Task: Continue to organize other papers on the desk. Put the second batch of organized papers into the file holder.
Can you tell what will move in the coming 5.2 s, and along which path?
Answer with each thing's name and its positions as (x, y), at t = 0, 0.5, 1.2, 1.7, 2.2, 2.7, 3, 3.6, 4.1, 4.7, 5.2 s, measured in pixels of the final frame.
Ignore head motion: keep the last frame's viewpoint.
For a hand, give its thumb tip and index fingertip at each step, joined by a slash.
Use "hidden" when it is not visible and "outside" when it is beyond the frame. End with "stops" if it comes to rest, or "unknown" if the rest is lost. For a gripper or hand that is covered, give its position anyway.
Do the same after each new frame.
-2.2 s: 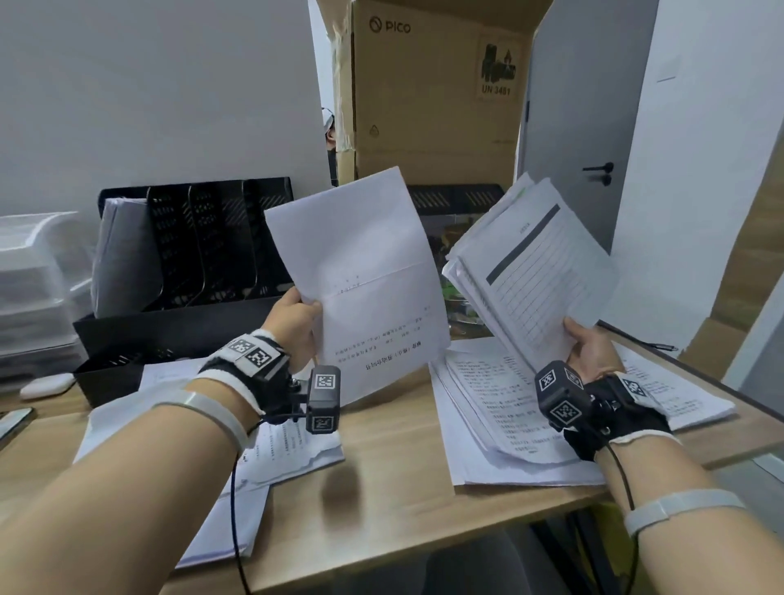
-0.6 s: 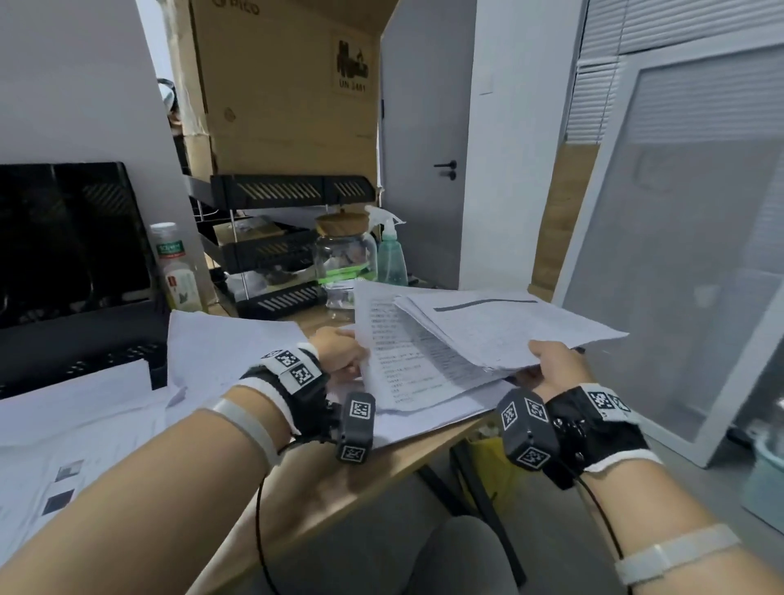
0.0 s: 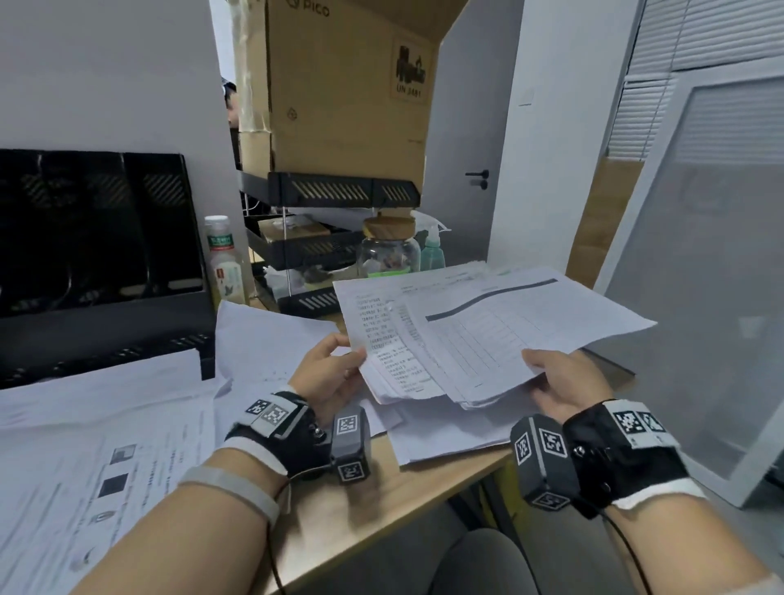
stack of papers with table form on top: (514, 329) (534, 324) (459, 354) (417, 347) (397, 287) (332, 315) (336, 318) (334, 315) (335, 314) (197, 225) (104, 155)
handwritten sheets: (390, 337) (396, 335) (374, 372) hidden hidden hidden hidden hidden hidden hidden hidden
left hand: (364, 355)/(363, 351) (355, 353)/(354, 348) (340, 332)/(371, 345) (368, 366)/(374, 346) (318, 279)/(312, 262) (275, 322)/(262, 304) (277, 321)/(272, 307) (267, 300)/(210, 267) (262, 316)/(265, 307) (170, 249)/(187, 272) (169, 290)/(91, 200)
right hand: (517, 357)/(522, 349) (533, 364)/(540, 354) (502, 372)/(501, 370) (469, 346)/(475, 365) (476, 266)/(484, 254) (397, 317)/(400, 310) (395, 329)/(396, 322) (409, 328)/(404, 313) (388, 341)/(391, 335) (188, 113)/(237, 169) (114, 143)/(117, 129)

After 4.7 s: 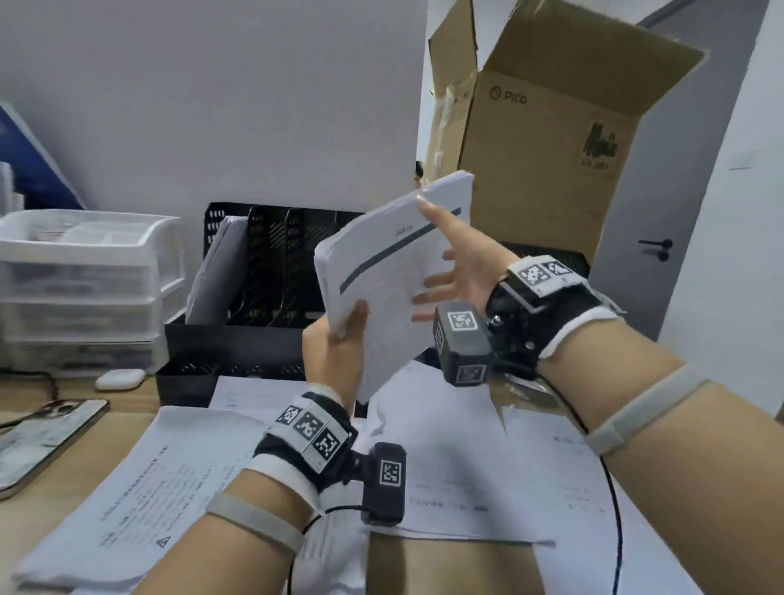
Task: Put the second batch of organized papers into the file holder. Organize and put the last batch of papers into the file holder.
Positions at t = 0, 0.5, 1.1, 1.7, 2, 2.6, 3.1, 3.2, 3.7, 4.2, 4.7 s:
stack of papers with table form on top: (390, 282) (338, 222) (276, 184) (264, 187) (292, 197) (258, 222) (250, 251) (245, 251) (259, 283) stops
creased document with short printed text: (447, 460) (447, 460) (447, 460) (447, 460) (447, 460) (447, 460) (447, 460) (447, 460) (447, 460) (447, 460) (470, 413)
left hand: (365, 299)/(373, 320) (360, 335)/(324, 255) (253, 291)/(242, 221) (262, 300)/(234, 236) (288, 301)/(264, 240) (257, 282)/(257, 272) (267, 295)/(253, 283) (259, 289)/(241, 276) (405, 383)/(401, 377) (423, 429)/(419, 407) (398, 403)/(418, 386)
right hand: (411, 199)/(427, 238) (348, 214)/(350, 203) (276, 183)/(269, 151) (273, 182)/(261, 163) (299, 189)/(289, 175) (258, 219)/(248, 207) (253, 277)/(248, 248) (253, 278)/(243, 256) (411, 356)/(397, 351) (522, 451)/(529, 440) (541, 438)/(518, 421)

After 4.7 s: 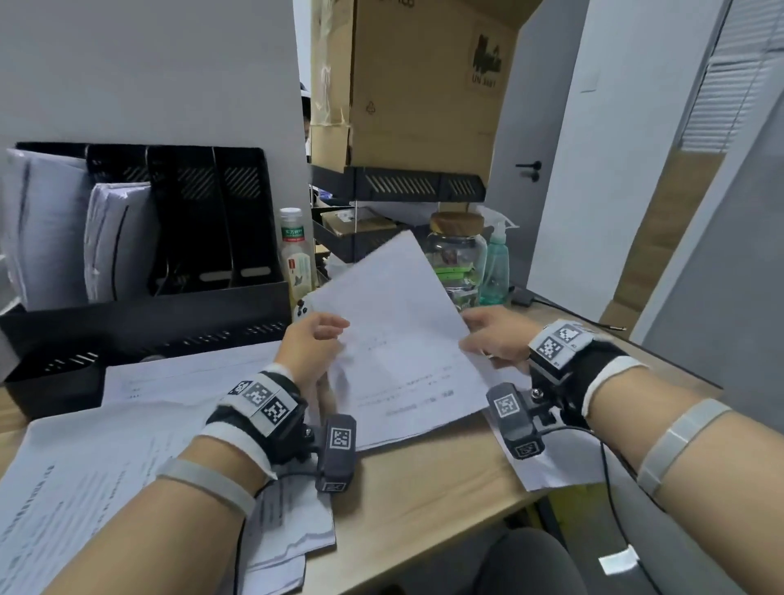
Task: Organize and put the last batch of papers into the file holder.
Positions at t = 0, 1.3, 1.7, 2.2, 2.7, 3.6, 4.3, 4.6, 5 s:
creased document with short printed text: (394, 343) (462, 304) (410, 332) (401, 343) (398, 342) (345, 317) (250, 314) (227, 341) (222, 366)
contract papers with title cover: (557, 442) (557, 442) (557, 442) (557, 442) (617, 277) (450, 333) (342, 281) (314, 302) (302, 311)
worn instruction papers with pictures: (135, 478) (135, 478) (135, 478) (135, 478) (135, 478) (135, 478) (135, 478) (135, 478) (263, 539)
left hand: (329, 349)/(346, 327) (415, 300)/(419, 298) (382, 341)/(373, 339) (366, 374)/(377, 358) (371, 370)/(381, 355) (372, 330)/(388, 322) (182, 352)/(185, 340) (47, 484)/(12, 467) (73, 510)/(59, 515)
right hand: (464, 349)/(444, 339) (540, 324)/(524, 313) (593, 362)/(588, 358) (617, 406)/(622, 396) (656, 326)/(650, 311) (493, 344)/(496, 336) (389, 293)/(378, 265) (352, 306)/(344, 280) (345, 313)/(337, 297)

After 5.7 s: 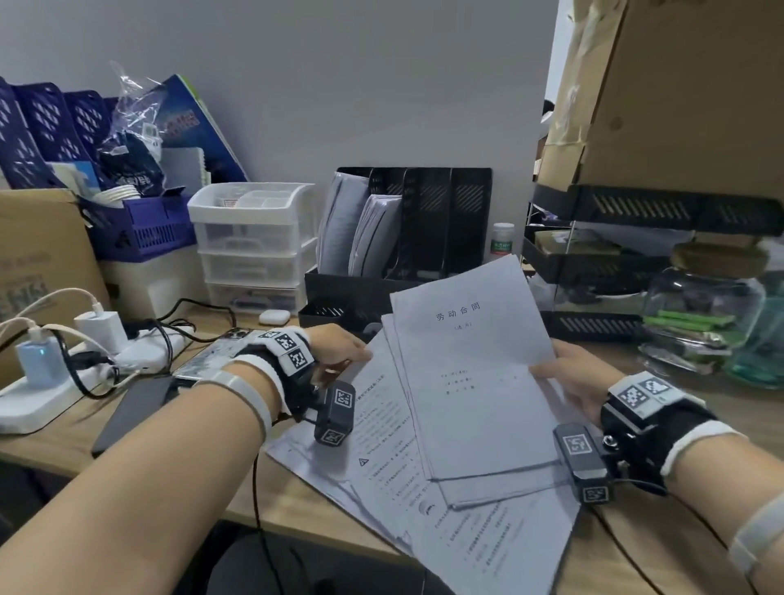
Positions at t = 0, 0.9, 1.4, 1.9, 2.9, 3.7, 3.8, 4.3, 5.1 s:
contract papers with title cover: (478, 374) (474, 210) (452, 236) (478, 267) (452, 265) (458, 281) (452, 276) (462, 257) (448, 146)
white printed form sheet: (377, 347) (302, 209) (354, 193) (362, 251) hidden hidden hidden hidden hidden
left hand: (370, 358)/(368, 370) (267, 199)/(276, 201) (367, 230)/(378, 229) (363, 284)/(372, 275) (385, 219)/(407, 223) (393, 227)/(398, 220) (387, 222)/(394, 222) (426, 300)/(431, 310) (423, 258)/(410, 202)
right hand: (527, 371)/(518, 353) (515, 231)/(520, 214) (511, 242)/(507, 218) (536, 267)/(531, 244) (508, 274)/(509, 261) (499, 273)/(504, 258) (500, 287)/(496, 274) (483, 239)/(533, 215) (438, 151)/(444, 148)

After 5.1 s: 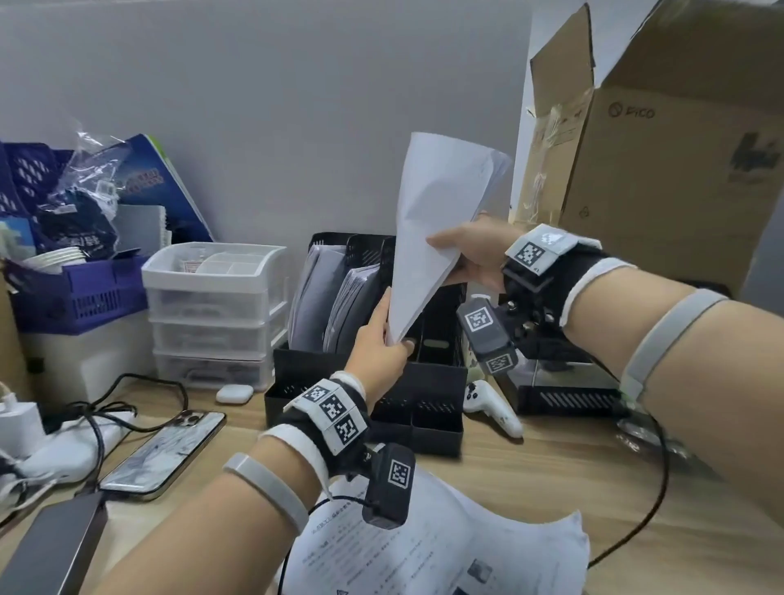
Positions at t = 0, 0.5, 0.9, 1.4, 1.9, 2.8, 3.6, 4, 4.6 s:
contract papers with title cover: (435, 233) (424, 232) (418, 262) (401, 304) stops
worn instruction papers with pictures: (441, 546) (441, 546) (441, 546) (441, 546) (441, 546) (425, 487) (504, 281) (493, 253) (485, 239)
left hand: (408, 342)/(393, 283) (421, 329)/(408, 297) (434, 337)/(416, 326) (386, 340)/(383, 331) (365, 492)/(362, 482) (366, 426)/(333, 382) (478, 355)/(503, 335) (503, 374)/(464, 307) (491, 361)/(458, 303)
right hand: (426, 239)/(430, 234) (422, 231)/(427, 225) (416, 271)/(415, 260) (403, 344)/(397, 351) (453, 528)/(456, 464) (472, 459)/(461, 442) (469, 289)/(485, 298) (496, 247)/(500, 229) (480, 231)/(497, 219)

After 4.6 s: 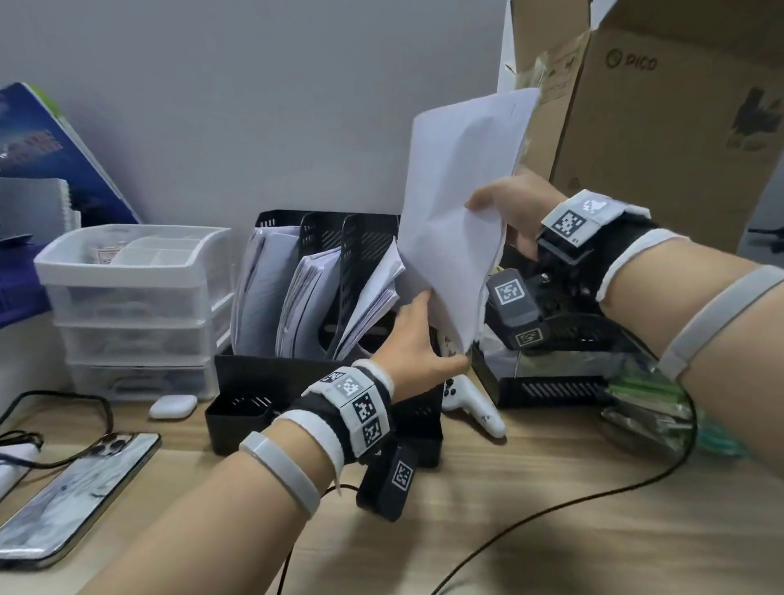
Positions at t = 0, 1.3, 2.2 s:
worn instruction papers with pictures: (459, 215) (411, 219) (414, 275)
left hand: (472, 360)/(432, 291) (385, 307)/(388, 260) (410, 329)/(397, 287)
right hand: (457, 207)/(476, 191) (409, 224)/(403, 212) (402, 315)/(404, 310)

